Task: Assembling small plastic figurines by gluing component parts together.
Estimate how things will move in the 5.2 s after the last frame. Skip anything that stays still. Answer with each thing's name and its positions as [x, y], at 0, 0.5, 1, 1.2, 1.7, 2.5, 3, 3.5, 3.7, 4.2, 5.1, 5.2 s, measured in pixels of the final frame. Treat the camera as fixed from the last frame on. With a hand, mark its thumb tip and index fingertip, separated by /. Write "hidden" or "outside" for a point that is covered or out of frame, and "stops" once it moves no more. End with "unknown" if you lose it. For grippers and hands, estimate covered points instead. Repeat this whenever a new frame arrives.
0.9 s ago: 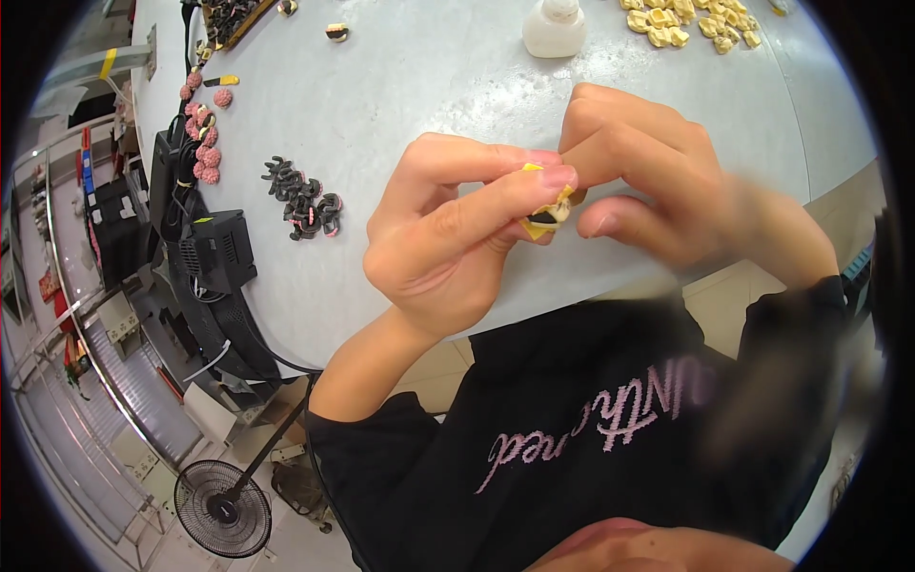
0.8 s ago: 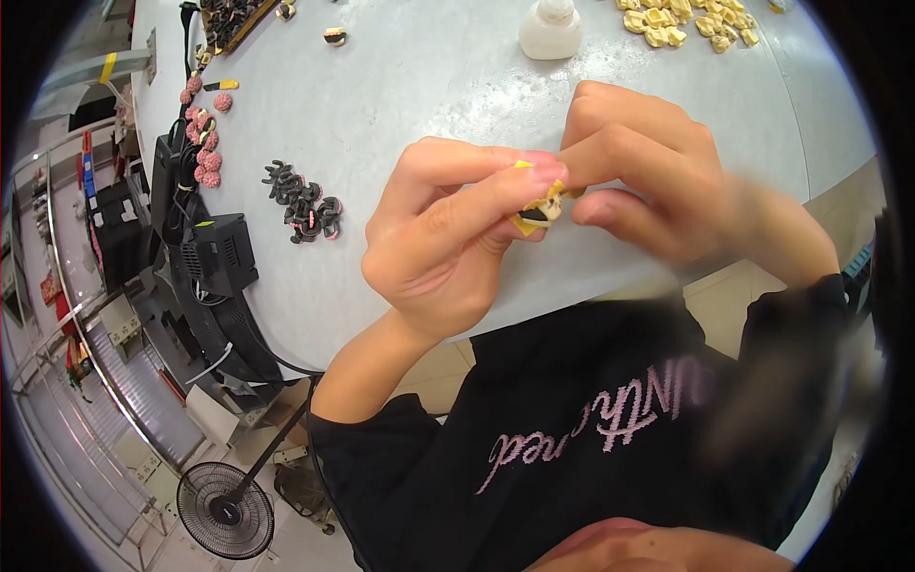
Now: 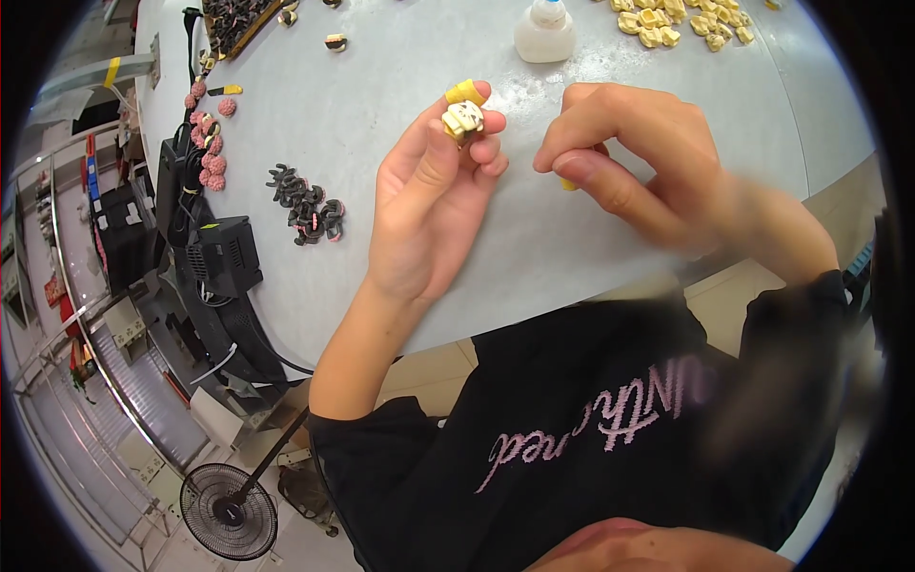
small yellow and black figurine: [462, 119] [452, 111] [339, 24] hidden hidden hidden hidden hidden hidden hidden hidden hidden
white glue bottle with blue needle tip: [545, 34] [545, 34] [545, 34] [545, 34] [545, 34] [557, 12] [585, 10] outside outside outside [619, 45] [619, 43]
black curved plastic piece: hidden hidden hidden hidden hidden [376, 103] [492, 100] [512, 130] [533, 132] [505, 131] [536, 157] [536, 157]
left hand: [418, 125]/[480, 83] [405, 117]/[475, 82] [318, 91]/[331, 43] [246, 108]/[241, 68] [316, 200]/[308, 178] [394, 118]/[383, 114] [469, 102]/[486, 84] [476, 121]/[488, 122] [492, 121]/[501, 126] [457, 148]/[498, 98] [511, 179]/[517, 141] [511, 179]/[517, 141]
right hand: [565, 164]/[554, 157] [563, 166]/[550, 164] [571, 173]/[555, 169] [615, 82]/[614, 41] [530, 62]/[515, 22] [537, 38]/outside [585, 3]/outside outside outside outside outside outside

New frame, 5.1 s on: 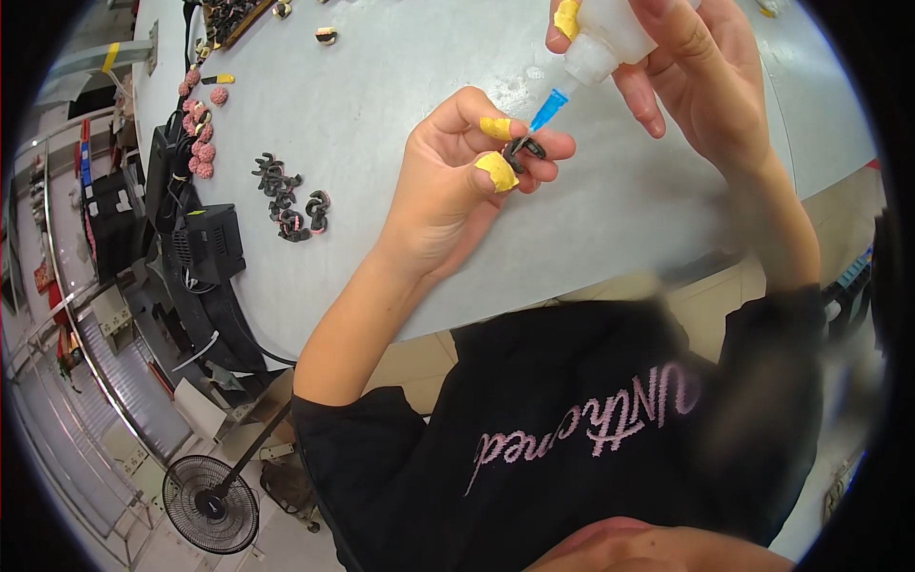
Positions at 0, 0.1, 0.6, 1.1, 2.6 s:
white glue bottle with blue needle tip: [612, 31] [612, 30] [615, 40] [638, 33] [635, 49]
left hand: [496, 168]/[505, 133] [496, 168]/[505, 133] [493, 167]/[505, 138] [494, 167]/[498, 139] [515, 159]/[500, 140]

